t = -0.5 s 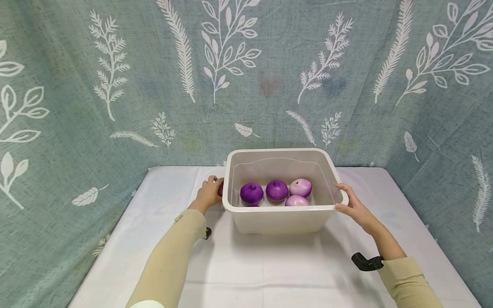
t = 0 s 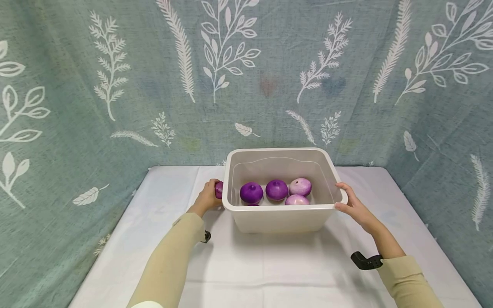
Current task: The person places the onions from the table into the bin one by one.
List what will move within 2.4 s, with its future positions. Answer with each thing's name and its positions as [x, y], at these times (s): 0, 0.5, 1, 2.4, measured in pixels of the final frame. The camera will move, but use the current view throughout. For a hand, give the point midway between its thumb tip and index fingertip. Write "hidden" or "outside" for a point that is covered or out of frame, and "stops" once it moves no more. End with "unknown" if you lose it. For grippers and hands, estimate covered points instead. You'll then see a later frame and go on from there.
purple onion: [220, 190] [213, 183] [208, 163] [246, 167]
left hand: [214, 191] [204, 183] [201, 163] [239, 166]

